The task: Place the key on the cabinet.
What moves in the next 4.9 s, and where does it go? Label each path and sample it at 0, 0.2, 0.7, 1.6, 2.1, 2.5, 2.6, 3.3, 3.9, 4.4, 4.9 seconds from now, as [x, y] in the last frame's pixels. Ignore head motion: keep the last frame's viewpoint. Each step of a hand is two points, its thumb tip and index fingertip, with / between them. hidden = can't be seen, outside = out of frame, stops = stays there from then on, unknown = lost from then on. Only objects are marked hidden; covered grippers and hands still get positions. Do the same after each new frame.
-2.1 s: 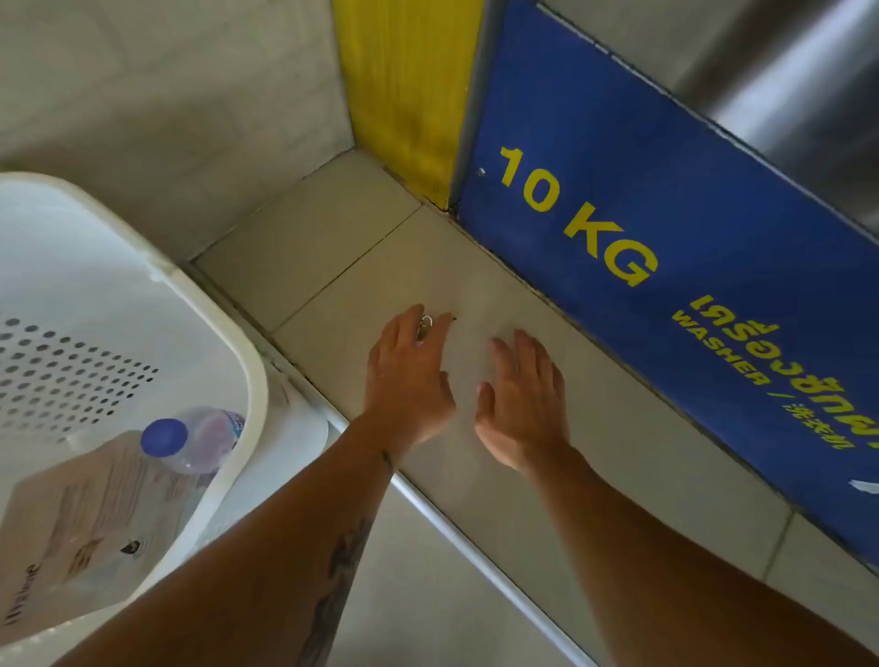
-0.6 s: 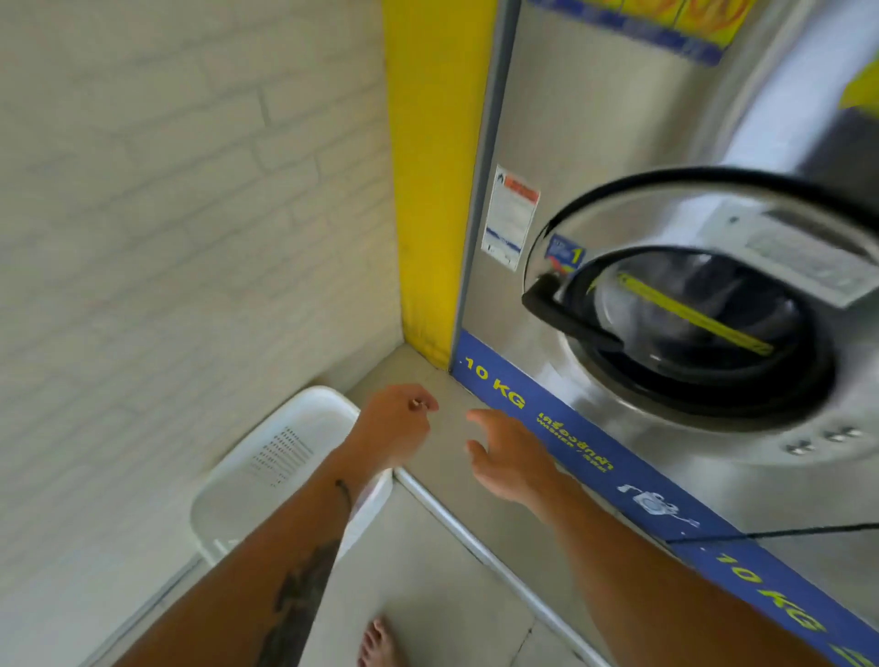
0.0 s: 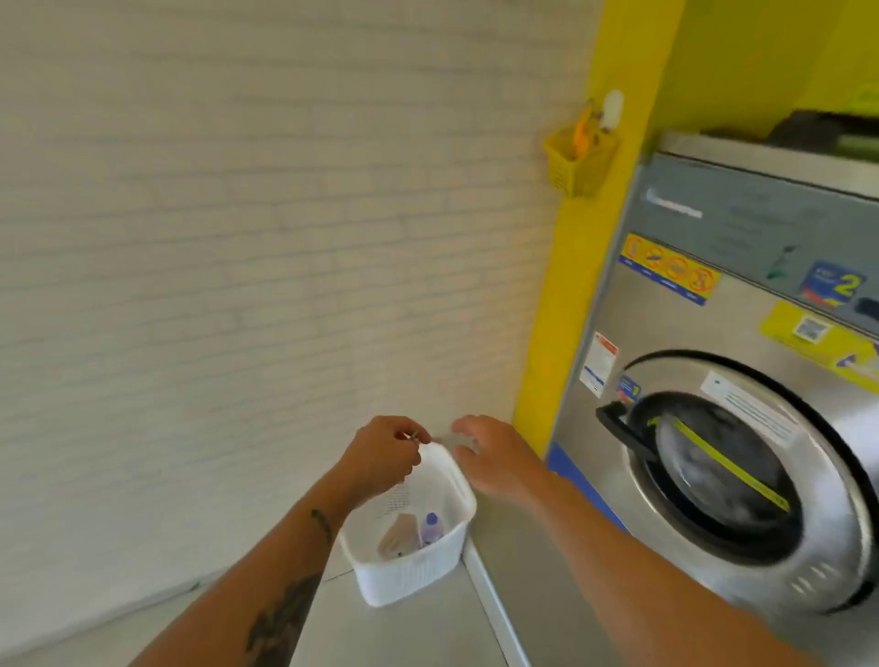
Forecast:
small metal keys on a ring: [409, 437] [268, 465] outside hidden hidden hidden hidden hidden hidden hidden hidden
left hand: [400, 448]/[424, 444] [247, 483]/[284, 471] outside unknown
right hand: [448, 449]/[440, 426] [316, 468]/[307, 443] outside unknown

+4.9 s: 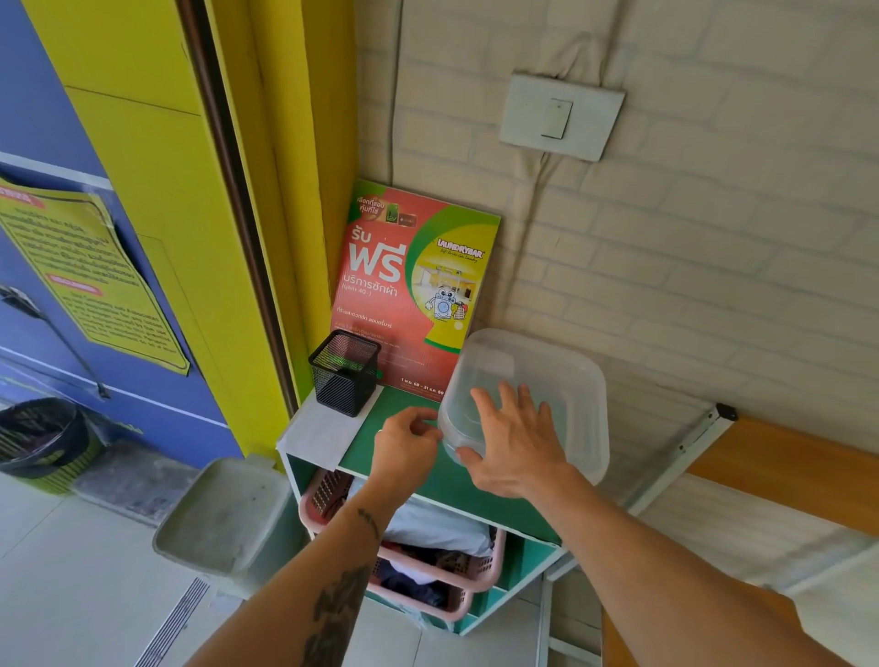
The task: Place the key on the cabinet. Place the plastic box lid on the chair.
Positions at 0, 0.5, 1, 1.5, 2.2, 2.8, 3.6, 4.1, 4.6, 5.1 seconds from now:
clear plastic box lid: [527, 402] [526, 399] [530, 397] [530, 396] [528, 396] [541, 394] [774, 546] [761, 643] [677, 647] [680, 646]
left hand: [432, 432]/[440, 418] [439, 438]/[443, 421] [439, 435]/[442, 420] [425, 426]/[439, 409] [487, 396]/[467, 352] [513, 390]/[489, 339] [788, 570]/[745, 493] [768, 653]/[737, 592] [672, 650]/[656, 609] [671, 651]/[662, 616]
right hand: [461, 450]/[478, 389] [461, 448]/[480, 401] [470, 423]/[491, 401] [467, 440]/[480, 405] [561, 412]/[593, 382] [589, 401]/[619, 370] [877, 595]/outside outside/[851, 654] outside/[741, 650] outside/[741, 650]

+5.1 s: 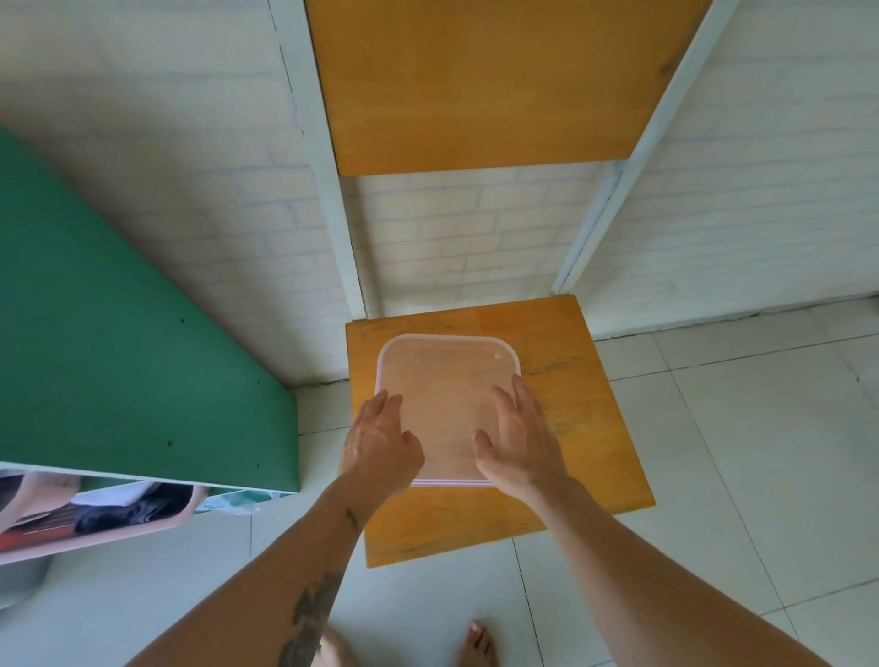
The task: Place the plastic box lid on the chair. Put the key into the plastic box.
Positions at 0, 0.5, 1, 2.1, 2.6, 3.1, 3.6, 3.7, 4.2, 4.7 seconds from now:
left hand: [405, 430]/[400, 393] [236, 413]/[296, 372] unknown
right hand: [475, 426]/[494, 383] [419, 364]/[432, 294] outside outside outside outside outside outside outside outside

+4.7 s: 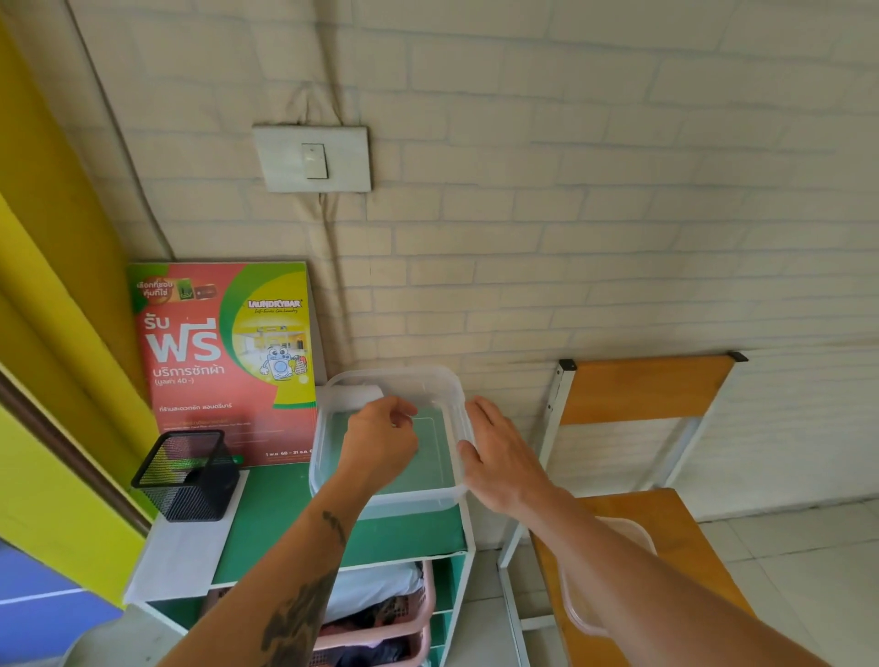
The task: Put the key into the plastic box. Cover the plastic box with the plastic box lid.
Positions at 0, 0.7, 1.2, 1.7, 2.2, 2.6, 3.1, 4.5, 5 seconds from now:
clear plastic box lid: [608, 573] [608, 573] [608, 573] [608, 574] [635, 555] [675, 490] [589, 422] [394, 428] [393, 428]
left hand: [396, 422]/[416, 412] [597, 498]/[618, 488] [619, 578]/[599, 545] [599, 586]/[579, 555] [618, 570]/[602, 534] [646, 501]/[630, 465] [542, 432]/[521, 389] [354, 440]/[334, 403] [367, 425]/[359, 387]
right hand: [462, 435]/[468, 394] [673, 528]/[663, 498] [675, 580]/[668, 558] [645, 588]/[646, 564] [677, 557]/[677, 538] [731, 502]/[725, 473] [642, 420]/[635, 398] [428, 423]/[439, 406] [429, 417]/[437, 386]

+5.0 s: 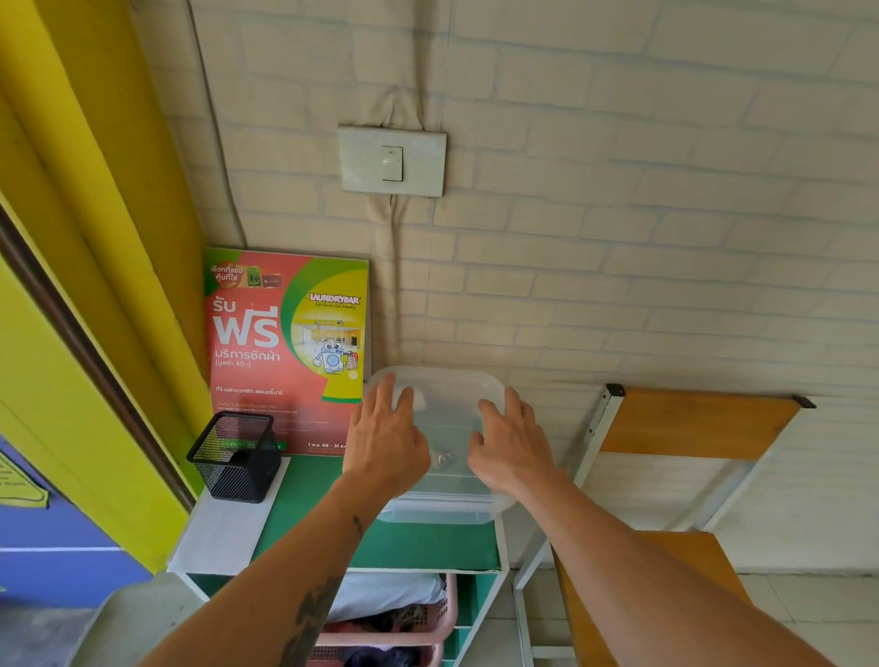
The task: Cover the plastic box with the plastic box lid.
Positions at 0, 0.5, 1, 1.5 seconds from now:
right hand: [475, 429]/[484, 397] [460, 426]/[479, 386] [459, 428]/[478, 387] [483, 417]/[501, 374]

